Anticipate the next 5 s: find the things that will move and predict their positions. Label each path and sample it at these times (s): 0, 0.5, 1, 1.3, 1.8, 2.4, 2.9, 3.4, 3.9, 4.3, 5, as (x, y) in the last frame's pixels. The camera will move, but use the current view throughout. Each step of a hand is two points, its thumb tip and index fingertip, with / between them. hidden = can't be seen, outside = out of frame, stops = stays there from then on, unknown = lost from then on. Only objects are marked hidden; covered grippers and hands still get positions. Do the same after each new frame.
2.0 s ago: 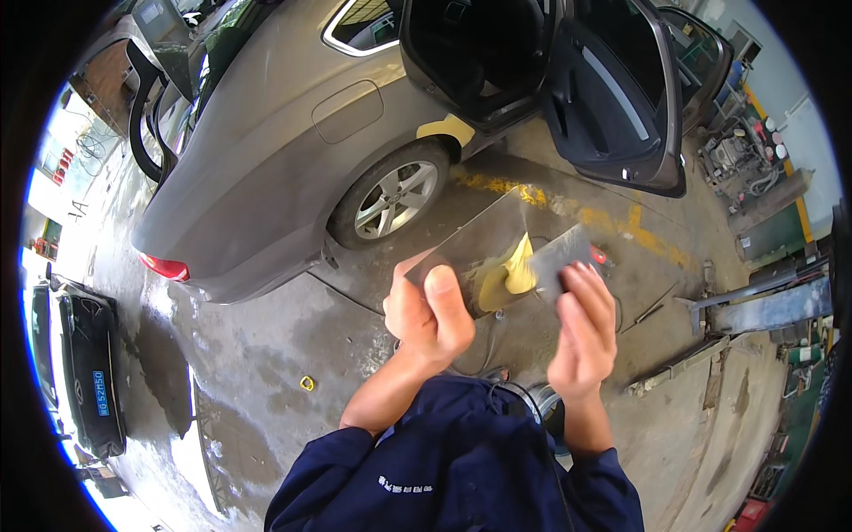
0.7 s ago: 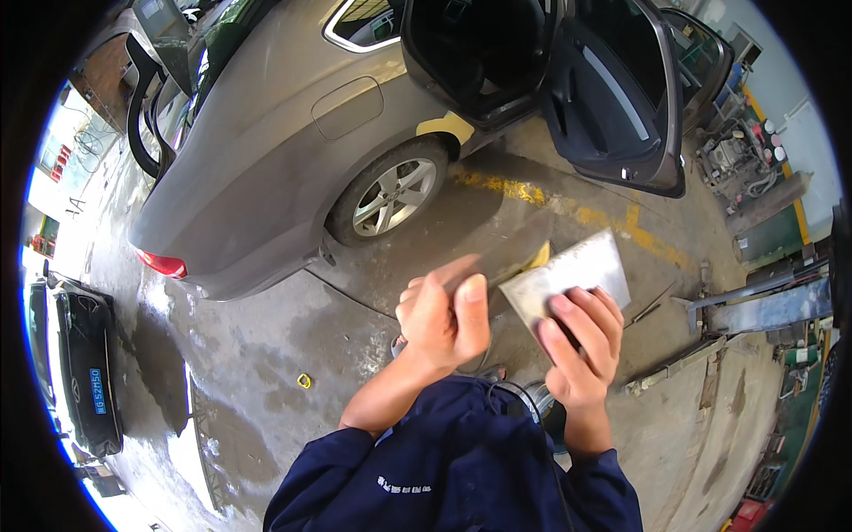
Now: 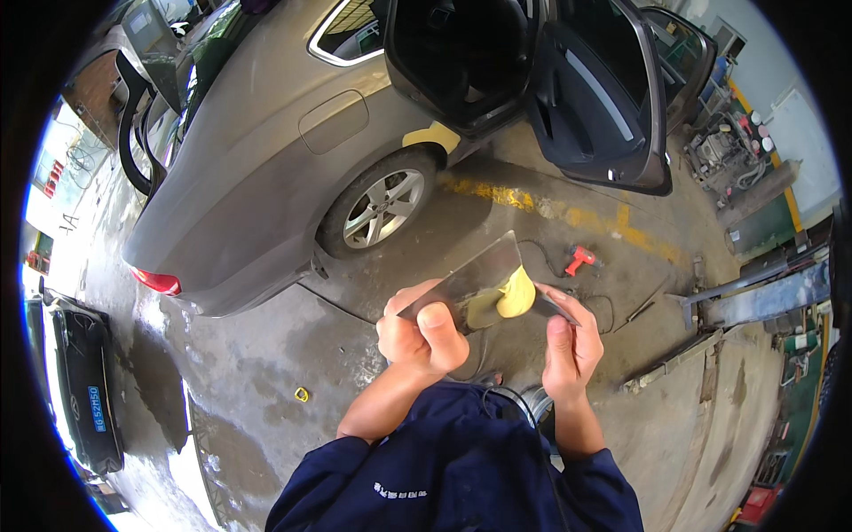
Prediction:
wide metal putty spreader: (477, 282) (480, 229) (490, 259) (483, 224) (459, 219) (491, 238) (491, 233) (512, 245) (475, 213) (513, 276) (506, 262)
metal putty spreader: (552, 303) (527, 277) (569, 285) (557, 262) (551, 314) (575, 296) (602, 324) (621, 283) (547, 300) (604, 304) (567, 304)
left hand: (435, 300)/(436, 275) (455, 247)/(453, 241) (450, 273)/(452, 258) (434, 244)/(454, 239) (402, 233)/(425, 223) (447, 256)/(453, 242) (431, 235)/(451, 235) (457, 245)/(478, 244) (432, 222)/(436, 242) (458, 291)/(465, 272) (453, 256)/(468, 236)
right hand: (555, 319)/(551, 296) (519, 326)/(504, 310) (581, 307)/(582, 275) (555, 318)/(540, 295) (554, 358)/(538, 346) (551, 348)/(549, 335) (622, 391)/(613, 365) (637, 314)/(642, 289) (530, 345)/(522, 333) (609, 328)/(618, 301) (572, 335)/(580, 305)

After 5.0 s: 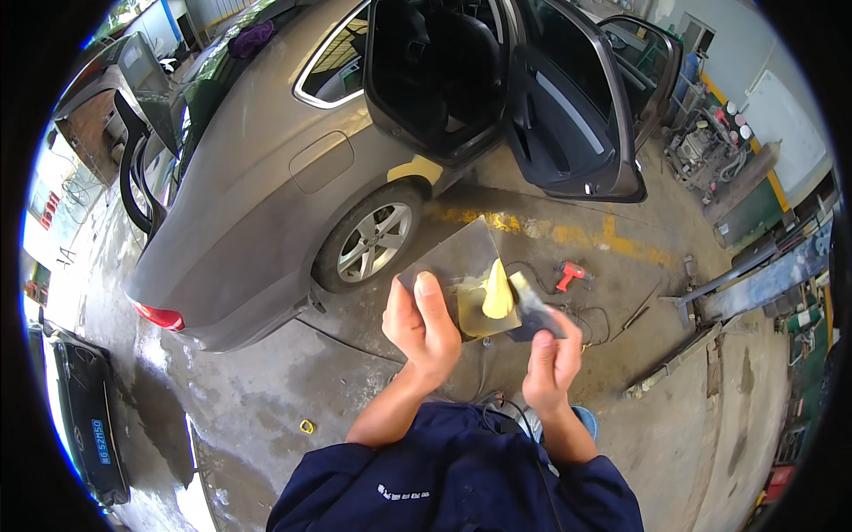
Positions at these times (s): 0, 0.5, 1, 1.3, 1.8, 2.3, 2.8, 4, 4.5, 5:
wide metal putty spreader: (469, 277) (517, 317) (502, 320) (509, 297) (479, 259) (490, 259) (530, 272) (525, 327) (489, 327) (492, 302)
metal putty spreader: (532, 310) (540, 326) (549, 295) (604, 309) (565, 327) (550, 315) (567, 276) hidden (535, 290) (570, 304)
left hand: (424, 276)/(436, 259) (509, 274)/(528, 284) (513, 296)/(531, 297) (487, 262)/(505, 263) (442, 253)/(450, 240) (467, 264)/(472, 258) (511, 305)/(500, 276) (511, 291)/(527, 300) (498, 310)/(512, 316) (486, 275)/(505, 291)
right hand: (540, 336)/(546, 310) (551, 290)/(538, 282) (566, 307)/(588, 280) (626, 323)/(638, 302) (581, 336)/(596, 312) (565, 320)/(579, 296) (580, 279)/(592, 257) (566, 273)/(537, 277) (558, 284)/(560, 279) (593, 302)/(599, 283)

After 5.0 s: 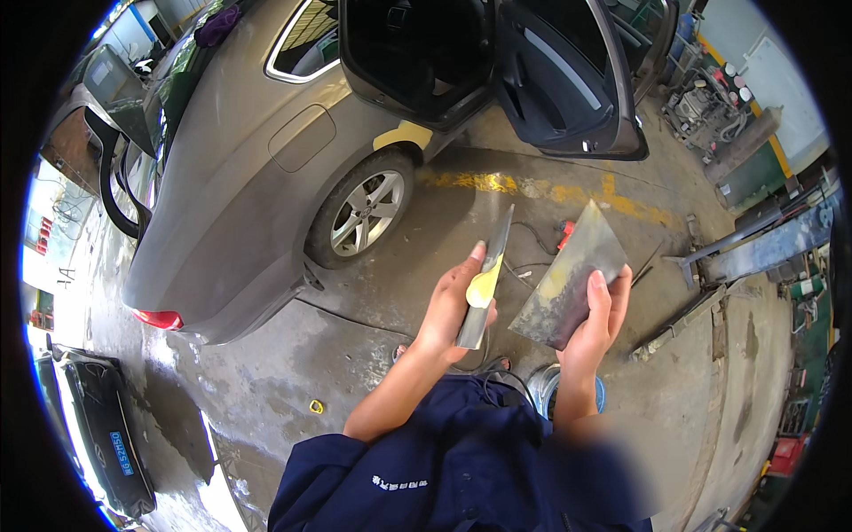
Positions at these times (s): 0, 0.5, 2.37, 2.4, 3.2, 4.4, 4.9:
wide metal putty spreader: (485, 279) (490, 318) (443, 270) (442, 270) (459, 276) (474, 274) (515, 318)
metal putty spreader: (572, 279) (561, 265) (577, 310) (567, 313) (552, 308) (541, 318) hidden
left hand: (476, 249)/(499, 266) (509, 296)/(526, 296) (386, 279)/(382, 263) (382, 279)/(378, 264) (413, 305)/(412, 279) (439, 264)/(437, 260) (512, 278)/(531, 297)
right hand: (599, 278)/(605, 255) (585, 261)/(591, 245) (592, 316)/(603, 293) (587, 319)/(599, 295) (565, 319)/(586, 297) (530, 340)/(549, 316) (542, 298)/(521, 293)

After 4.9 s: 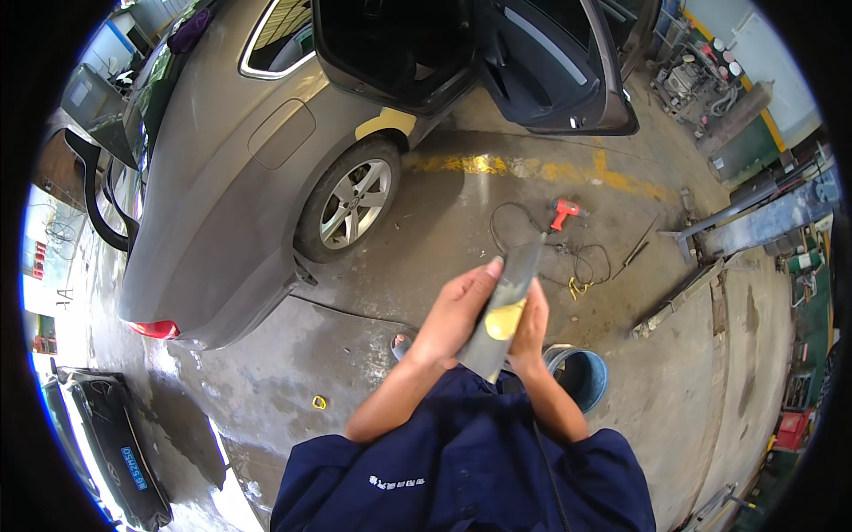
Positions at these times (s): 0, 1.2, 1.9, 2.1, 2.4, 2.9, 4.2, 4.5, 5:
wide metal putty spreader: (503, 306) (457, 245) (470, 284) (453, 272) (391, 242) (317, 229) (357, 166) (380, 188) (389, 210)
metal putty spreader: hidden (539, 302) (605, 265) (550, 277) (534, 276) (411, 264) (414, 117) (424, 108) (416, 114)
left hand: (497, 264)/(520, 283) (434, 246)/(434, 242) (437, 276)/(439, 265) (409, 265)/(419, 263) (347, 241)/(364, 252) (289, 227)/(304, 240) (349, 158)/(358, 163) (374, 180)/(385, 182) (386, 201)/(393, 205)
right hand: (532, 284)/(509, 278) (557, 307)/(570, 284) (645, 278)/(643, 252) (564, 302)/(563, 278) (544, 292)/(544, 272) (409, 302)/(391, 294) (421, 113)/(425, 108) (429, 105)/(435, 104) (419, 117)/(419, 112)

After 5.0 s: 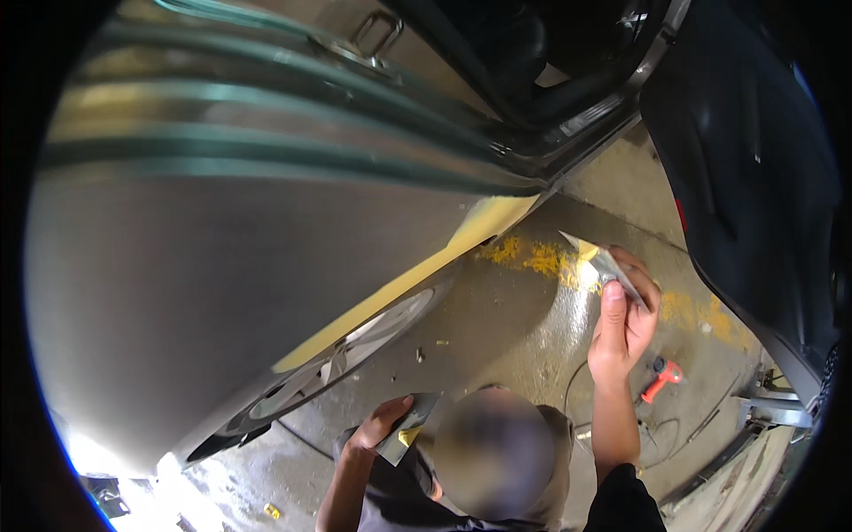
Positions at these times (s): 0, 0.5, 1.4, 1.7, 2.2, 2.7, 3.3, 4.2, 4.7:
wide metal putty spreader: (409, 427) (404, 401) (392, 398) (389, 398) (371, 402) (368, 405) (369, 395) (371, 400) (362, 406)
metal putty spreader: (606, 269) (541, 261) (505, 246) (496, 250) (475, 257) (452, 278) (521, 263) (501, 245) (459, 271)
left hand: (406, 400)/(420, 407) (401, 378)/(413, 382) (387, 375)/(400, 382) (385, 377)/(398, 379) (366, 380)/(380, 378) (362, 384)/(375, 382) (362, 375)/(375, 373) (363, 377)/(376, 376) (355, 382)/(368, 380)
right hand: (613, 290)/(621, 265) (549, 288)/(554, 256) (521, 276)/(519, 237) (509, 278)/(507, 239) (479, 281)/(479, 262) (451, 294)/(449, 281) (525, 289)/(536, 260) (503, 259)/(511, 230) (457, 285)/(456, 272)

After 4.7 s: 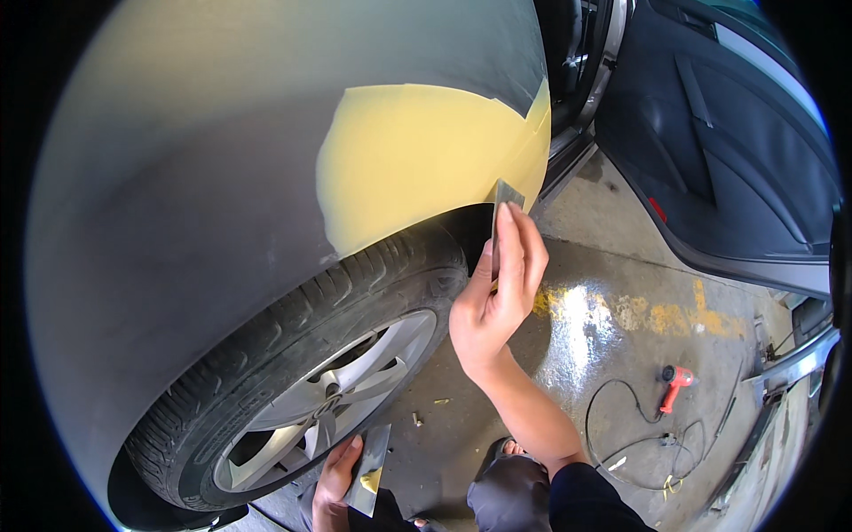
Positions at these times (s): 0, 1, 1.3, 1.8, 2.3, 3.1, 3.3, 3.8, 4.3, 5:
wide metal putty spreader: (369, 469) (532, 301) (559, 254) (540, 347) (527, 389) (523, 304) (476, 357) (428, 410) (393, 417) (367, 424)
metal putty spreader: (503, 219) (620, 270) (590, 299) (588, 212) (587, 202) (606, 312) (553, 342) (568, 71) (532, 151) (437, 292)
left hand: (357, 439)/(372, 437) (520, 302)/(480, 296) (565, 254)/(509, 256) (513, 333)/(489, 350) (482, 385)/(477, 385) (515, 318)/(471, 292) (445, 380)/(419, 356) (391, 427)/(367, 390) (366, 418)/(314, 415) (328, 439)/(289, 424)
right hand: (499, 247)/(506, 212) (639, 282)/(634, 258) (593, 299)/(583, 301) (593, 188)/(566, 179) (594, 169)/(554, 162) (620, 334)/(613, 304) (564, 358)/(559, 331) (583, 122)/(585, 87) (524, 178)/(532, 152) (456, 315)/(448, 293)

